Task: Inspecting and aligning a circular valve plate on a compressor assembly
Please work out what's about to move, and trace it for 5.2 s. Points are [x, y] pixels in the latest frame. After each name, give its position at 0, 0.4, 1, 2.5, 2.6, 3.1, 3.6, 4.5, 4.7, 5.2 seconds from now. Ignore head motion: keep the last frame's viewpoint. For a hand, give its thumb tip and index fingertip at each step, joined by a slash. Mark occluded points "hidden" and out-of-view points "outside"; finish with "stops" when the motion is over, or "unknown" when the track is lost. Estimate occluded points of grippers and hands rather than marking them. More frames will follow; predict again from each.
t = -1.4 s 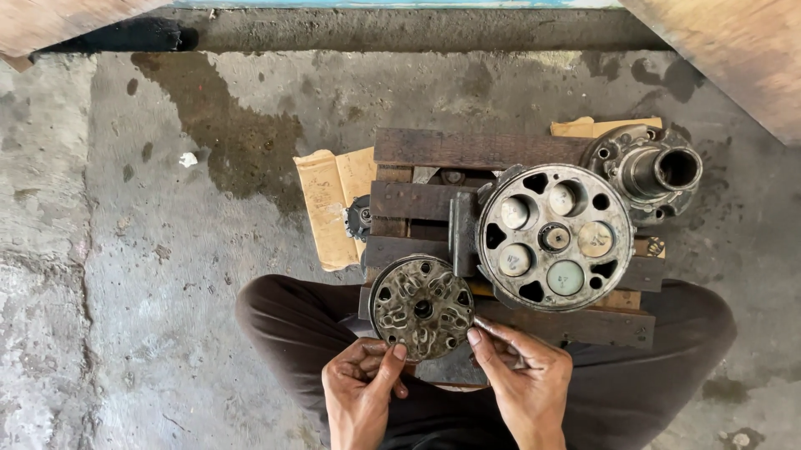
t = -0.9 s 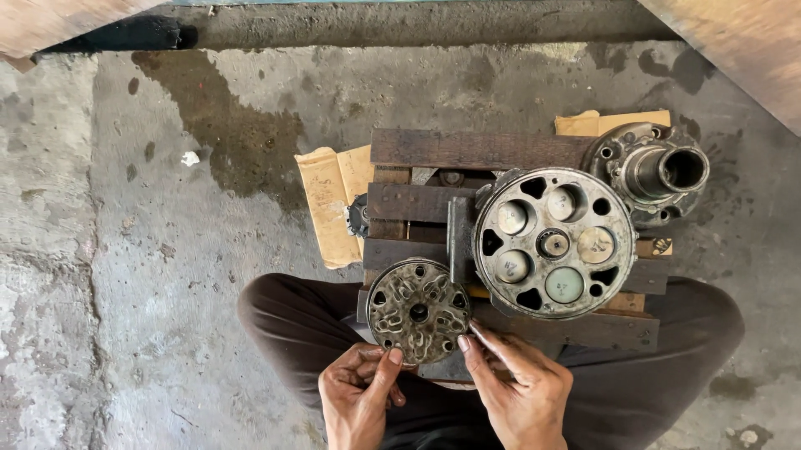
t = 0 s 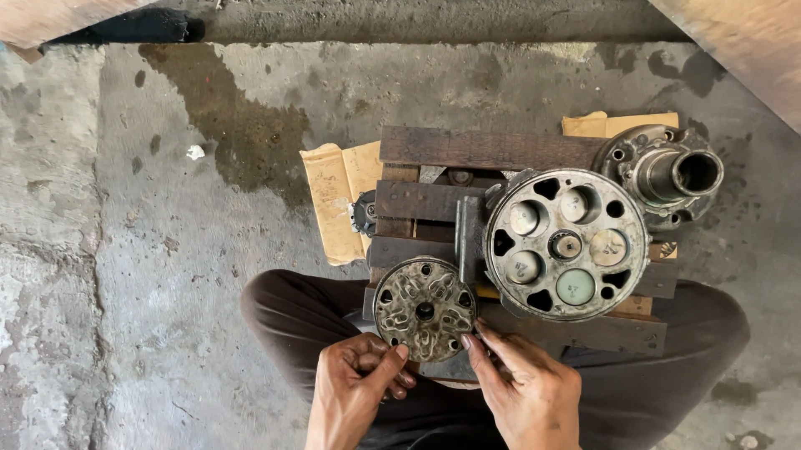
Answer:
left hand: [403, 350]/[402, 368] [400, 354]/[398, 373] [403, 359]/[395, 377] [393, 361]/[391, 377] [391, 359]/[389, 379] [386, 354]/[380, 377] [389, 355]/[394, 360] [397, 354]/[395, 378] stops
right hand: [474, 347]/[485, 325] [473, 348]/[481, 331] [472, 356]/[482, 340] [481, 358]/[495, 333] [489, 360]/[497, 331] [477, 355]/[491, 327] [464, 351]/[480, 329] stops

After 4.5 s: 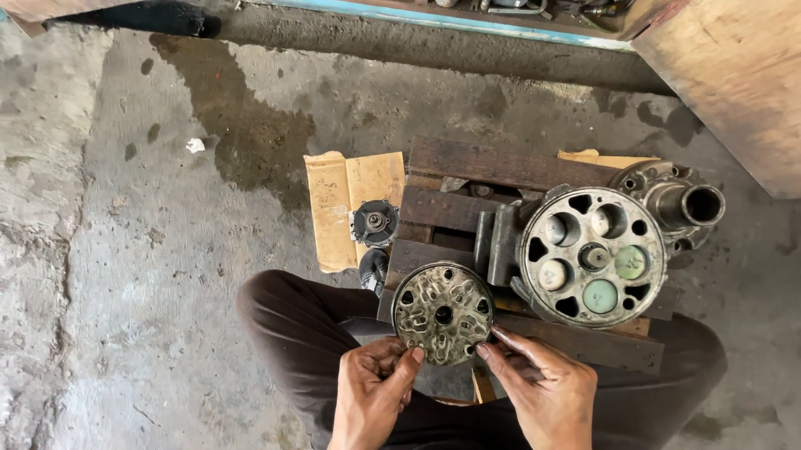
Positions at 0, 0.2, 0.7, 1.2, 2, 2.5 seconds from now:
round metal valve plate: [443, 315] [444, 315] [442, 316] [441, 317] [445, 346] [446, 394]
left hand: [418, 353]/[415, 378] [418, 353]/[415, 379] [418, 355]/[415, 375] [415, 356]/[415, 371] [408, 377]/[402, 387] [398, 405]/[380, 416]
right hand: [485, 356]/[497, 332] [485, 358]/[497, 331] [483, 359]/[493, 331] [484, 361]/[494, 334] [498, 353]/[490, 331] [485, 367]/[474, 347]

